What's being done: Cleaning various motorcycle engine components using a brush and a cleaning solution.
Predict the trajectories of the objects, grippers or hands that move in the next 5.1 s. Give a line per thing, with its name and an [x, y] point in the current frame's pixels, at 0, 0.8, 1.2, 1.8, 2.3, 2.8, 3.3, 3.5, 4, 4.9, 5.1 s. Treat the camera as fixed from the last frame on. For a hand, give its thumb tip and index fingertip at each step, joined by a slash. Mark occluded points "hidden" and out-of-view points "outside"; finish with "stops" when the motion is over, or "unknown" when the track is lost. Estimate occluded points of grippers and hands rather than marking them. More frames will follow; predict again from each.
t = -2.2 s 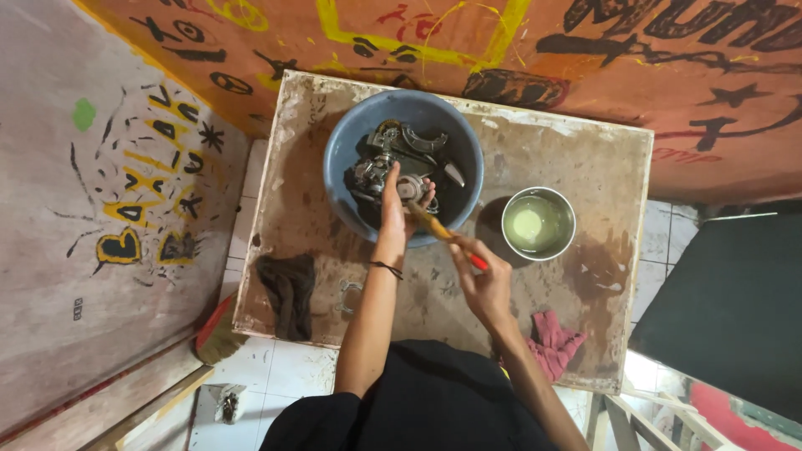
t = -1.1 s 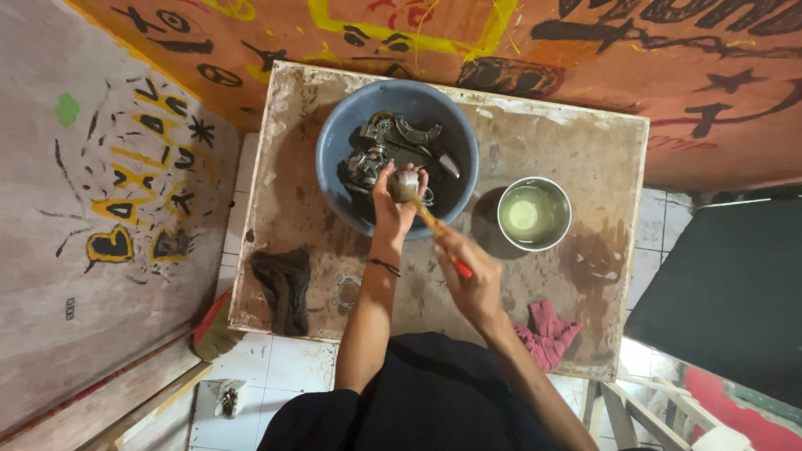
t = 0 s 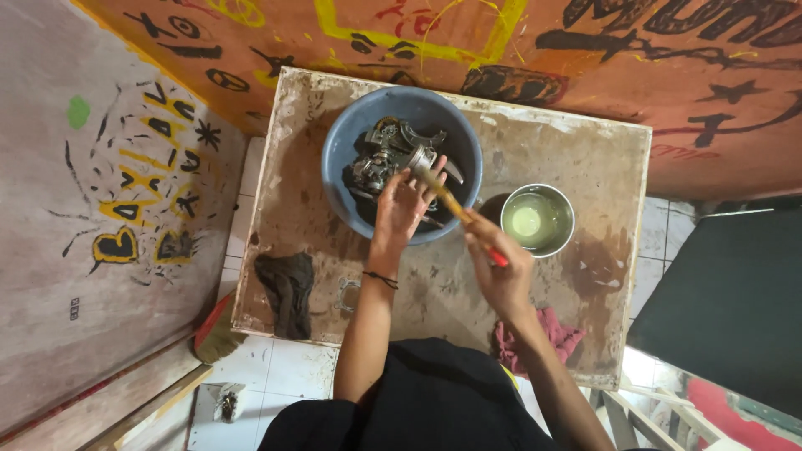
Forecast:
yellow paintbrush with red-tipped handle: [455, 207] [464, 196] [454, 212] [456, 202] [443, 209] [454, 207] [447, 202] [456, 201] [541, 231] [549, 225] [494, 203]
small silver piston: [421, 162] [434, 181] [419, 170] [423, 175] [428, 173] [421, 170] [427, 171] [422, 171] [413, 200] [434, 197] [438, 184]
left hand: [401, 169]/[415, 166] [422, 168]/[435, 160] [396, 162]/[424, 161] [408, 162]/[430, 167] [409, 167]/[428, 166] [407, 162]/[420, 158] [416, 164]/[429, 164] [405, 158]/[421, 159] [401, 190]/[410, 196] [428, 190]/[429, 189] [427, 181]/[432, 177]
right hand: [469, 235]/[469, 226] [469, 215]/[473, 203] [454, 242]/[456, 230] [458, 230]/[461, 218] [446, 237]/[449, 230] [481, 226]/[476, 214] [462, 221]/[459, 217] [473, 225]/[451, 231] [546, 245]/[553, 243] [548, 250]/[547, 250] [502, 233]/[509, 220]

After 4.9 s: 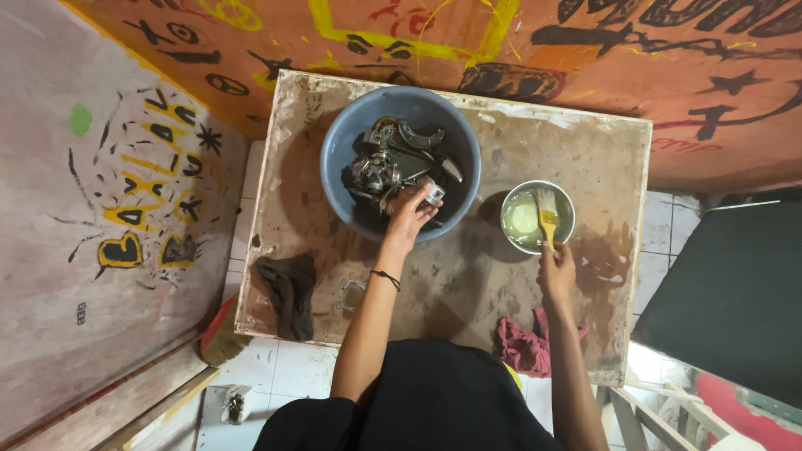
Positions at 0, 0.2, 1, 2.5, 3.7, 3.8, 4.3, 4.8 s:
yellow paintbrush with red-tipped handle: [548, 219] [491, 199] [435, 188] [440, 199] [428, 203] [430, 210] [444, 214] [451, 207]
small silver piston: [431, 194] [434, 182] [411, 177] [403, 185] [409, 183] [407, 185] [414, 187] [415, 186]
left hand: [425, 187]/[426, 187] [424, 178]/[429, 175] [400, 161]/[409, 168] [394, 173]/[406, 170] [390, 162]/[415, 167] [388, 164]/[407, 169] [378, 159]/[410, 171] [381, 154]/[407, 169]
right hand: [547, 245]/[547, 245] [500, 228]/[507, 216] [450, 216]/[454, 192] [461, 221]/[463, 203] [447, 228]/[448, 207] [448, 235]/[450, 212] [458, 237]/[461, 218] [467, 229]/[469, 211]

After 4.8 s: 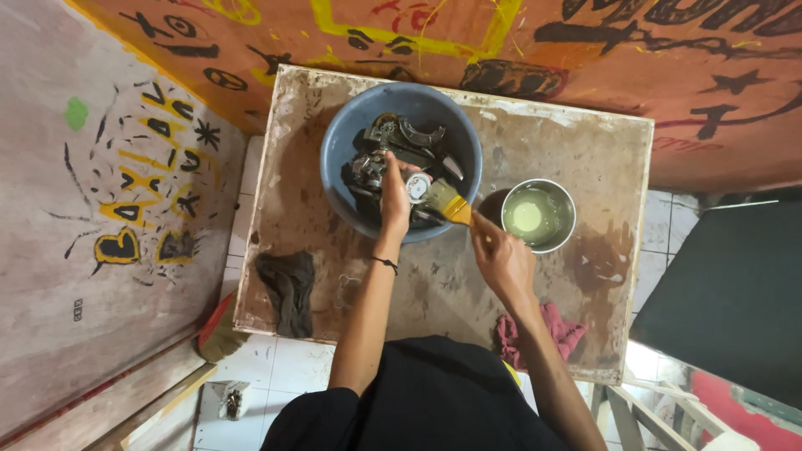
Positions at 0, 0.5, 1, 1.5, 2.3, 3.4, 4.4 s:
yellow paintbrush with red-tipped handle: [456, 209] [455, 209] [451, 212] [455, 205] [446, 213] [447, 196] [447, 188]
small silver piston: [419, 187] [423, 183] [415, 183] [410, 188] [413, 184] [413, 174] [406, 171]
left hand: [385, 154]/[411, 169] [398, 151]/[423, 170] [380, 151]/[413, 169] [371, 164]/[403, 171] [380, 159]/[412, 170] [382, 149]/[416, 162] [395, 154]/[406, 154]
right hand: [473, 232]/[474, 214] [469, 231]/[471, 213] [464, 234]/[466, 219] [470, 227]/[472, 213] [464, 234]/[465, 219] [468, 223]/[469, 202] [464, 217]/[469, 197]

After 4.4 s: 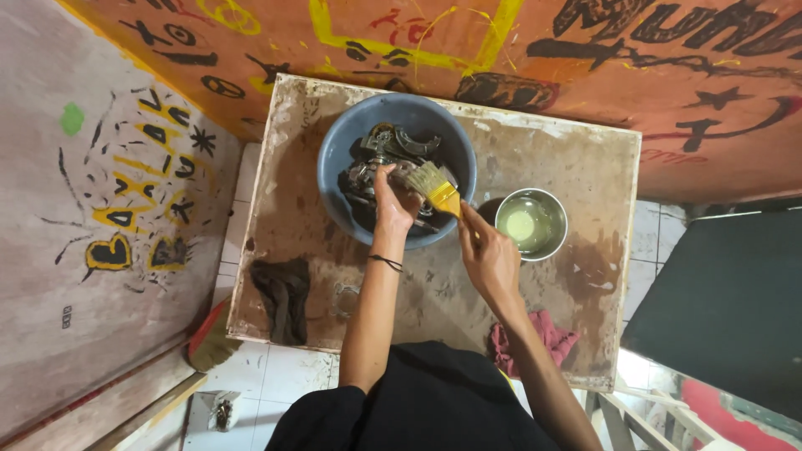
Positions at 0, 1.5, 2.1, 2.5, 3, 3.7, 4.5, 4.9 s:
yellow paintbrush with red-tipped handle: [444, 197] [450, 209] [434, 216] [436, 235] [426, 236] [436, 247] [524, 198] [504, 149]
small silver piston: [402, 180] [416, 183] [406, 197] [406, 197] [398, 196] [401, 196] [481, 198] [492, 190]
left hand: [391, 163]/[403, 163] [401, 173]/[414, 172] [410, 181]/[420, 186] [390, 173]/[404, 185] [385, 167]/[402, 183] [387, 173]/[404, 185] [481, 196]/[476, 194] [489, 191]/[485, 186]
right hand: [460, 225]/[464, 206] [466, 235]/[468, 212] [454, 239]/[456, 216] [453, 262]/[454, 242] [446, 262]/[448, 242] [453, 273]/[455, 255] [485, 226]/[515, 226] [487, 197]/[510, 186]

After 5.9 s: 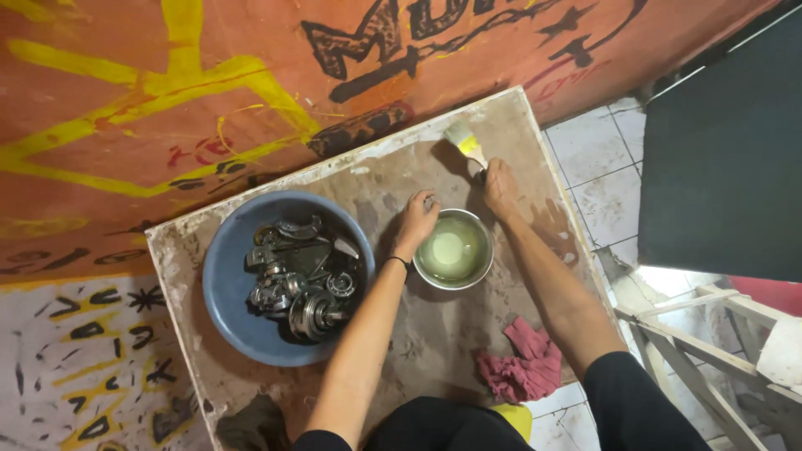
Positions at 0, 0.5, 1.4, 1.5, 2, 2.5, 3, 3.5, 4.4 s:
yellow paintbrush with red-tipped handle: [470, 147] [511, 212] [488, 284] [488, 286] [486, 283] [485, 281] [502, 278] [536, 270] [537, 261]
small silver piston: [482, 178] [571, 211] stops
left hand: [437, 203]/[432, 191] [374, 235]/[369, 223] [363, 212]/[339, 192] [365, 202]/[337, 180] [357, 176]/[342, 169] [369, 187]/[350, 164] [409, 227]/[406, 211] [412, 222]/[411, 216] [404, 241]/[398, 221]
right hand: [488, 178]/[491, 168] [505, 239]/[528, 229] [486, 309]/[498, 301] [486, 310]/[498, 302] [485, 309]/[498, 304] [482, 306]/[495, 307] [501, 305]/[511, 306] [538, 283]/[550, 282] [543, 267]/[546, 261]

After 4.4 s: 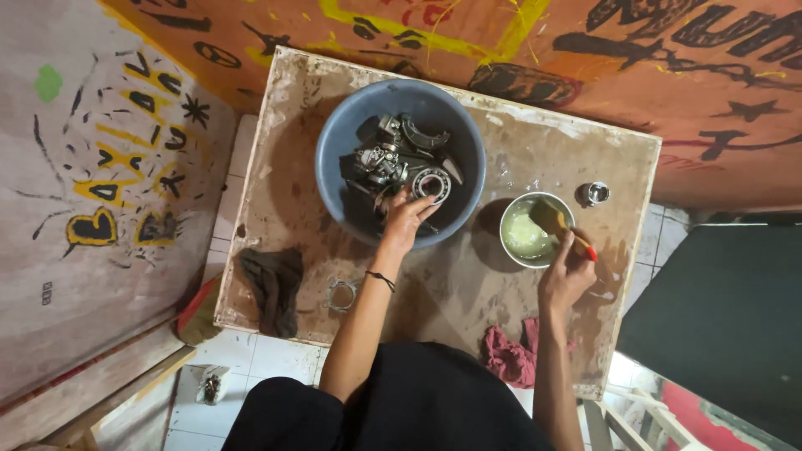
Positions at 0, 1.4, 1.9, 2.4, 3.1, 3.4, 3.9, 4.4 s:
yellow paintbrush with red-tipped handle: [564, 228] [443, 212] [441, 213] [443, 217] [466, 218] [422, 224] [429, 228] [458, 224]
steel ball bearing: [431, 187] [424, 196] [428, 192] [425, 195] [412, 195] [419, 193] [423, 195] [415, 194]
left hand: [430, 199]/[427, 179] [411, 182]/[436, 173] [412, 182]/[433, 175] [410, 180]/[432, 176] [399, 175]/[416, 164] [405, 192]/[408, 173] [403, 171]/[420, 164] [407, 169]/[408, 161]
right hand: [570, 234]/[571, 230] [447, 216]/[450, 205] [451, 220]/[454, 210] [451, 226]/[455, 217] [470, 223]/[472, 215] [432, 240]/[435, 228] [442, 247]/[442, 235] [459, 245]/[465, 229]

